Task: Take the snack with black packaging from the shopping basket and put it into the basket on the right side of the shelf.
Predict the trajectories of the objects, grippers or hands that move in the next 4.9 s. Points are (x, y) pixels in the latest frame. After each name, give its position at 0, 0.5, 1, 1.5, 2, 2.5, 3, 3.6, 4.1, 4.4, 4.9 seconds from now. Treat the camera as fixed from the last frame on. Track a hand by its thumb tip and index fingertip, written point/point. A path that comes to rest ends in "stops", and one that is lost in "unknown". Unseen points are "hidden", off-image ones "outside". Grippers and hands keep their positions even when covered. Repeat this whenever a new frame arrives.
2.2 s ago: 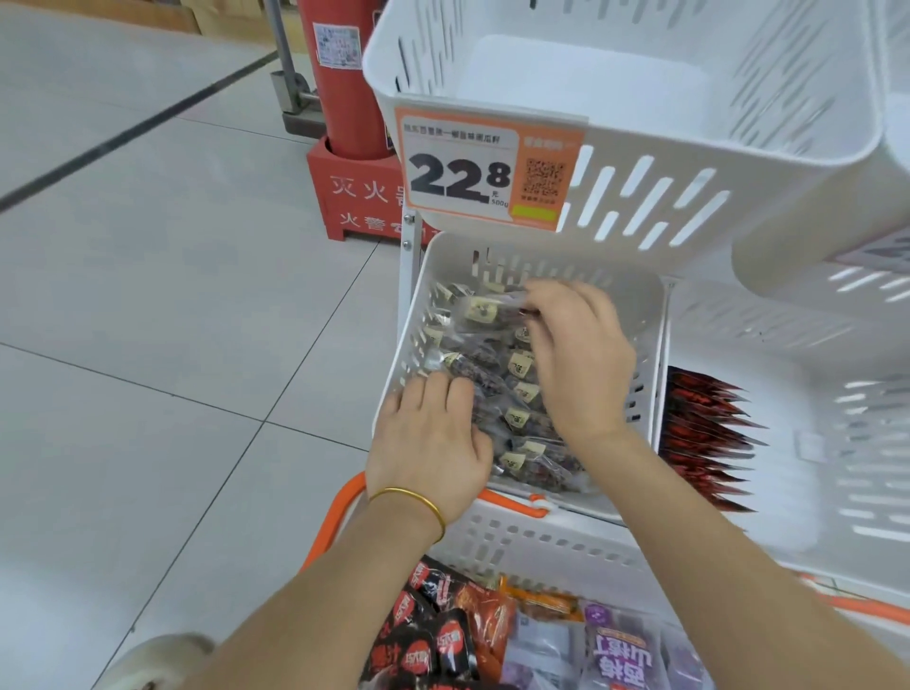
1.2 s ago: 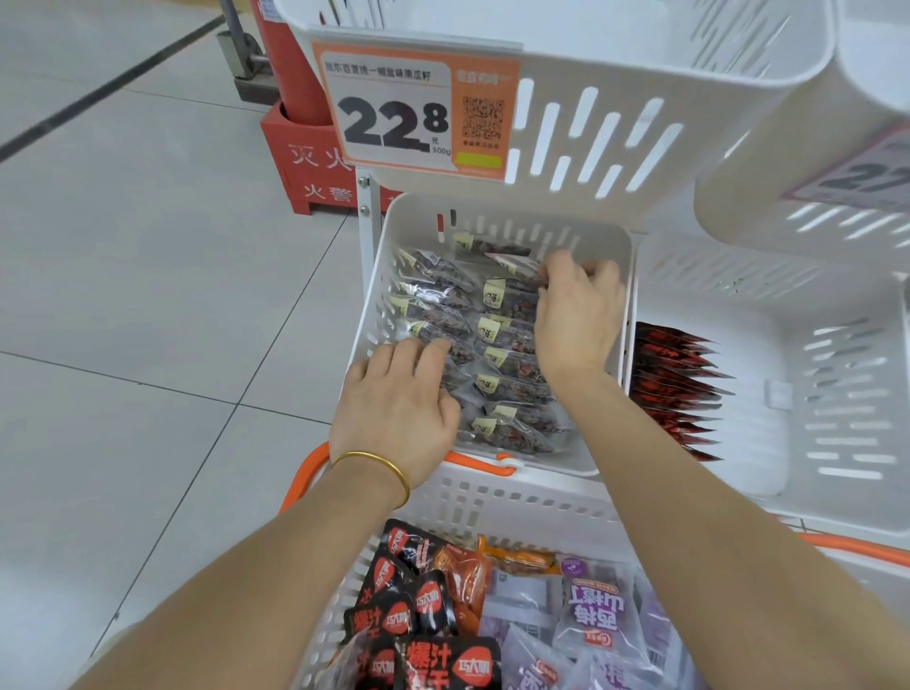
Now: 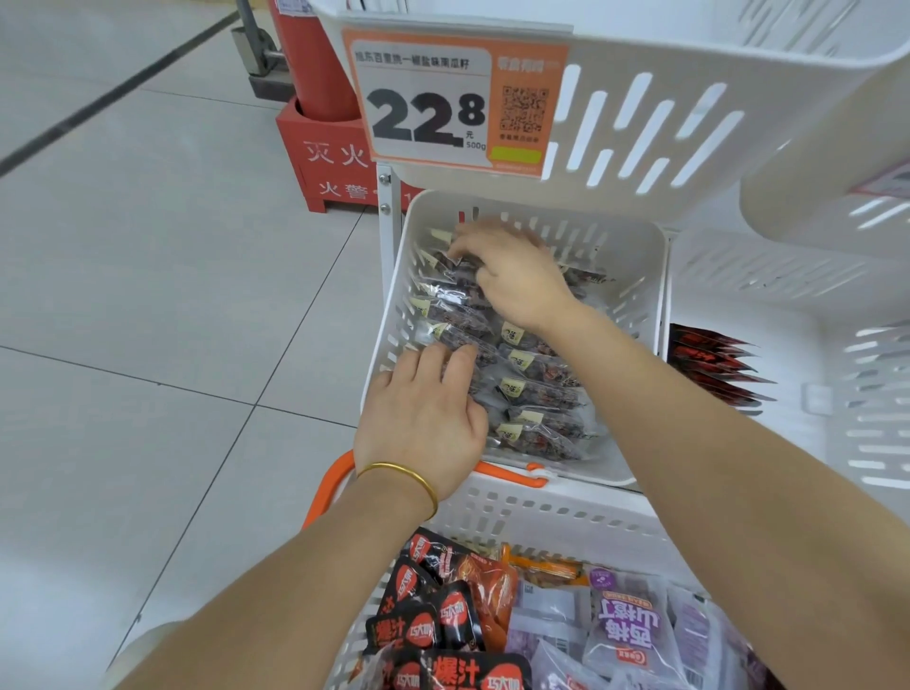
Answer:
clear seed packet with yellow label: (455, 242) (476, 247) (482, 237) (472, 251) (455, 251) (477, 251) stops
black and orange snack packet: hidden hidden hidden hidden hidden hidden hidden (466, 649) (466, 649) (475, 648) (656, 618)
left hand: (469, 390)/(472, 332) (469, 388)/(471, 335) (472, 388)/(472, 337) (470, 391)/(471, 339) (489, 379)/(482, 307) (486, 379)/(478, 310) (484, 381)/(476, 313) (476, 383)/(455, 333) outside outside outside/(663, 642)
right hand: (491, 265)/(454, 255) (531, 247)/(527, 269) (517, 258)/(538, 235) (481, 254)/(493, 233) (492, 239)/(478, 236) (500, 276)/(511, 236) (487, 286)/(510, 238) (598, 391)/(606, 326) outside/(496, 657) outside/(503, 654) outside/(766, 663)

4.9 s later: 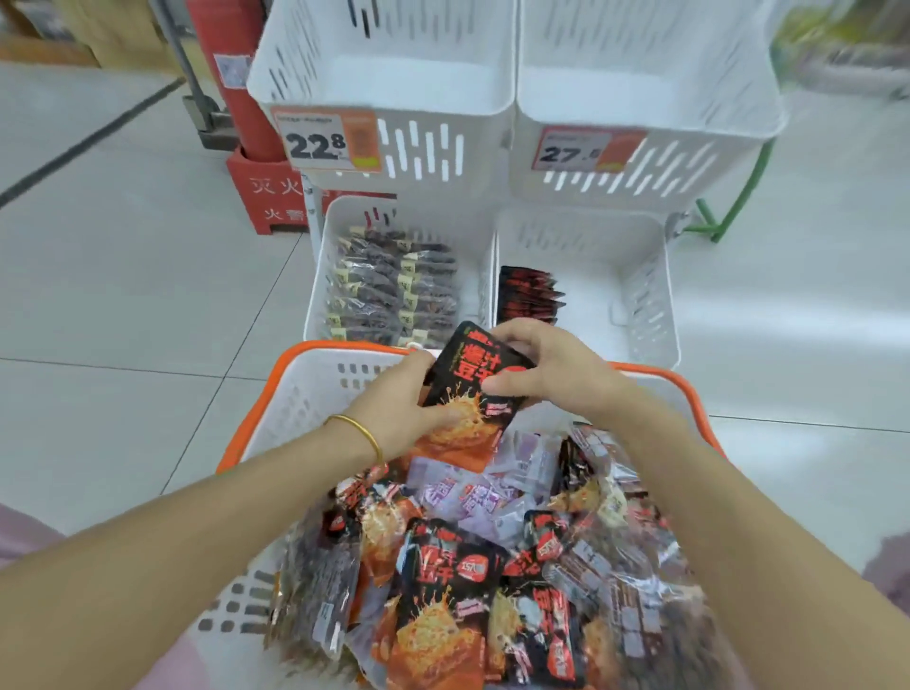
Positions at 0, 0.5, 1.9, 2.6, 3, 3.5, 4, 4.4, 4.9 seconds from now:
black and orange snack packet: (469, 394) (566, 251) (526, 257) stops
clear seed packet with yellow label: (609, 455) (609, 455) (618, 458) (540, 446) (537, 439) (537, 435) (436, 310) (415, 224) (361, 202)
clear seed packet with yellow label: (604, 548) (604, 548) (604, 548) (604, 548) (612, 508) (553, 444) (451, 338) (446, 257) (380, 230)
left hand: (466, 408)/(452, 376) (508, 309)/(495, 273) (553, 435)/(534, 388) (509, 438)/(498, 405) (509, 441)/(519, 397) (548, 444)/(508, 375) (445, 348)/(425, 277) (380, 294)/(369, 266) (375, 295)/(361, 269)
right hand: (479, 388)/(479, 357) (590, 251)/(583, 242) (635, 486)/(603, 433) (632, 464)/(609, 437) (602, 464)/(611, 468) (534, 371)/(544, 368) (445, 340)/(462, 311) (451, 266)/(459, 250) (406, 240)/(399, 229)

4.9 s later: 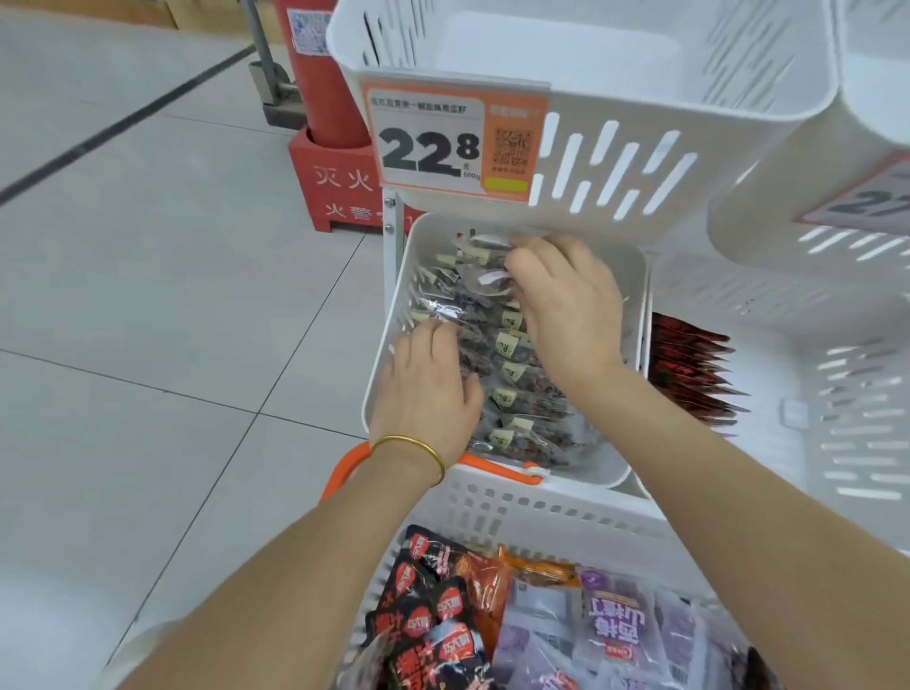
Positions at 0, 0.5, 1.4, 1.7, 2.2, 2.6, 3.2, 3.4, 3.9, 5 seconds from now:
clear seed packet with yellow label: (491, 253) (488, 260) (644, 449) (648, 460) (621, 457) (626, 452) (678, 458) stops
clear seed packet with yellow label: (495, 282) (492, 294) (606, 398) (603, 410) (591, 414) (587, 413) (637, 319) (614, 355) (614, 420) (641, 321)
right hand: (526, 295)/(523, 280) (527, 313)/(515, 293) (611, 400)/(635, 387) (616, 413)/(636, 404) (594, 399)/(612, 404) (589, 398)/(614, 415) (664, 321)/(666, 332) (635, 343)/(646, 346) (628, 413)/(645, 419) (670, 319)/(668, 319)

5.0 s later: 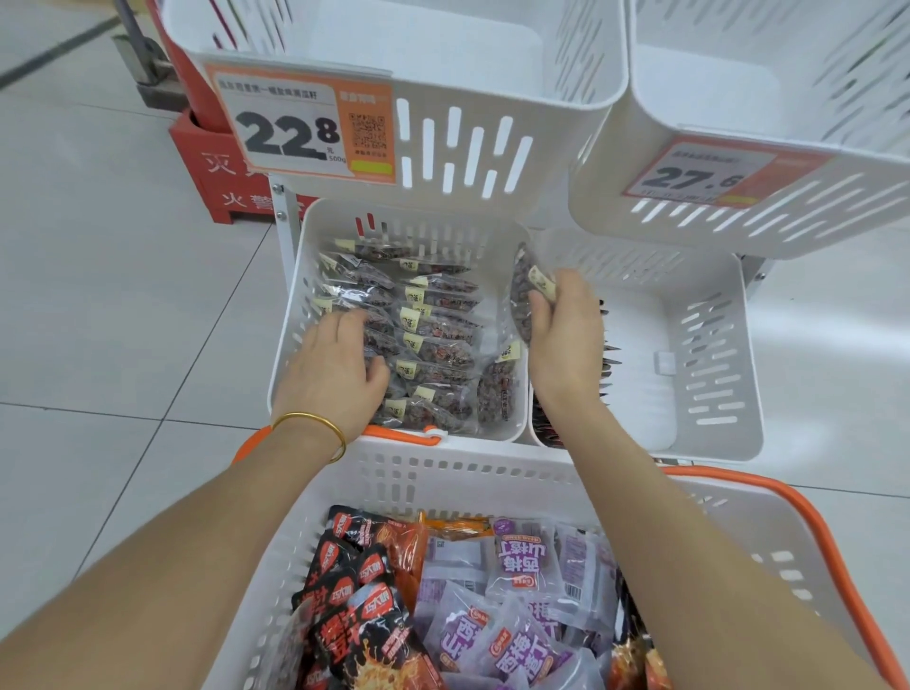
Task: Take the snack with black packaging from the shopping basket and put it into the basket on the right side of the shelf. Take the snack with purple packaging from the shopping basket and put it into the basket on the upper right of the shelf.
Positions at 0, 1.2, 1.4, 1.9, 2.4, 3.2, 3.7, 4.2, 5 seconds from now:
clear seed packet with yellow label: (528, 292) (496, 306) stops
purple snack packets: hidden hidden hidden hidden (515, 567) (515, 567) (515, 567) (496, 577) (605, 567)
left hand: (375, 349)/(360, 309) (448, 392)/(445, 384) (445, 389)/(443, 378) (434, 381)/(431, 385) (472, 353)/(475, 292) (463, 493)/(475, 422) (452, 646)/(462, 546) (494, 640)/(504, 549) (598, 546)/(580, 542)
right hand: (543, 286)/(544, 288) (538, 402)/(523, 393) (511, 391)/(508, 386) (495, 395)/(497, 374) (505, 353)/(506, 313) (610, 521)/(588, 487) (493, 639)/(510, 590) (510, 604)/(519, 569) (682, 670)/(716, 656)

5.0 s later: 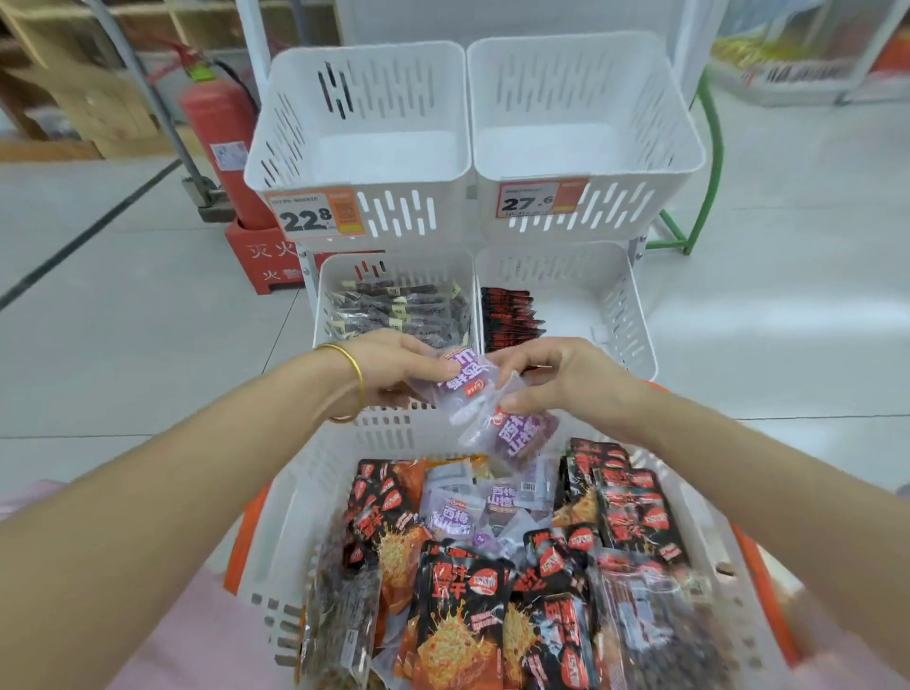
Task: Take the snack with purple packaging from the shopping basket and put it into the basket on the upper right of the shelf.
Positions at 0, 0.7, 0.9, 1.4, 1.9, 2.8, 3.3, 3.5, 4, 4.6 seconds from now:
purple snack packets: (491, 405) (515, 321) (515, 319) (543, 232) (506, 181) hidden hidden hidden hidden hidden
black and orange snack packets: (638, 524) (638, 524) (638, 524) (638, 524) (638, 524) (638, 524) (647, 523) (626, 499) (549, 369) (539, 272)
left hand: (462, 370)/(458, 375) (470, 288)/(477, 287) (481, 291)/(479, 293) (552, 239)/(531, 204) (494, 199)/(463, 149) (514, 451)/(517, 408) (534, 490)/(541, 455) (553, 492)/(547, 429) (554, 384)/(538, 348) (509, 346)/(499, 327)
right hand: (501, 413)/(500, 390) (548, 290)/(566, 285) (539, 281)/(557, 282) (559, 169)/(537, 178) (503, 162)/(502, 147) (607, 434)/(585, 431) (617, 527)/(633, 490) (606, 465)/(620, 456) (564, 369)/(559, 340) (565, 276)/(554, 266)

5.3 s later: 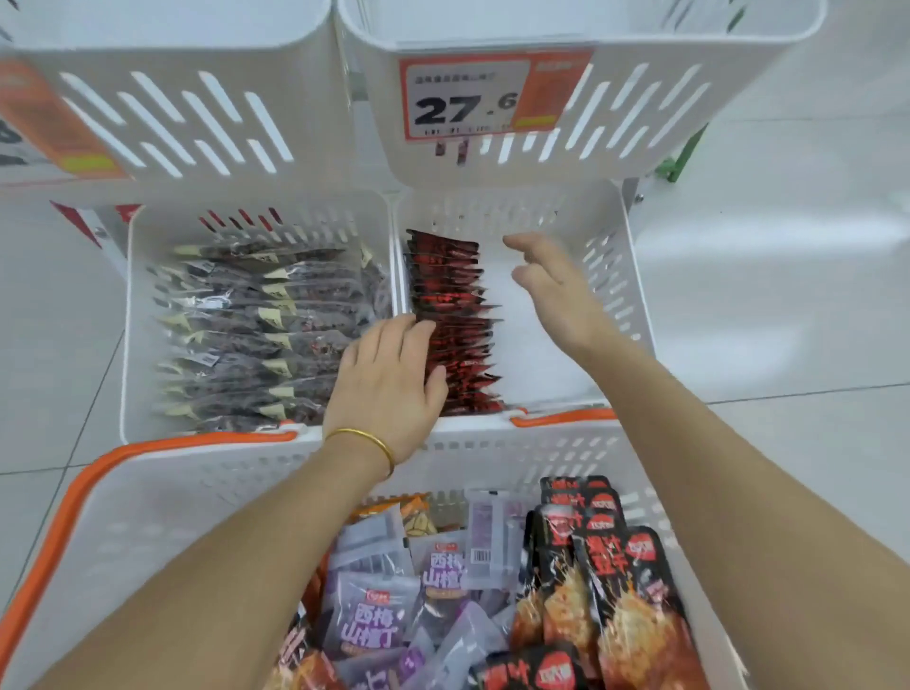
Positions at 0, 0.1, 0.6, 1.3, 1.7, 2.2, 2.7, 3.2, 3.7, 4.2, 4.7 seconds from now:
black and orange snack packets: (633, 605) (633, 605) (628, 605) (618, 551) (563, 389) (512, 219) (452, 224) (443, 226) (450, 218) stops
left hand: (440, 364)/(427, 325) (436, 365)/(425, 329) (478, 487)/(455, 413) (632, 590)/(574, 469) (552, 413)/(520, 317) (450, 347)/(426, 299) (450, 352)/(428, 313) (448, 351)/(426, 315) (449, 349)/(425, 310) (475, 382)/(449, 328) (501, 518)/(490, 444)
right hand: (519, 270)/(500, 237) (571, 326)/(540, 287) (608, 603)/(571, 493) (579, 512)/(607, 488) (562, 392)/(570, 350) (514, 227)/(518, 206) (454, 222)/(473, 211) (445, 232)/(464, 224) (454, 246)/(484, 220) (620, 515)/(598, 478) (538, 571)/(600, 486)

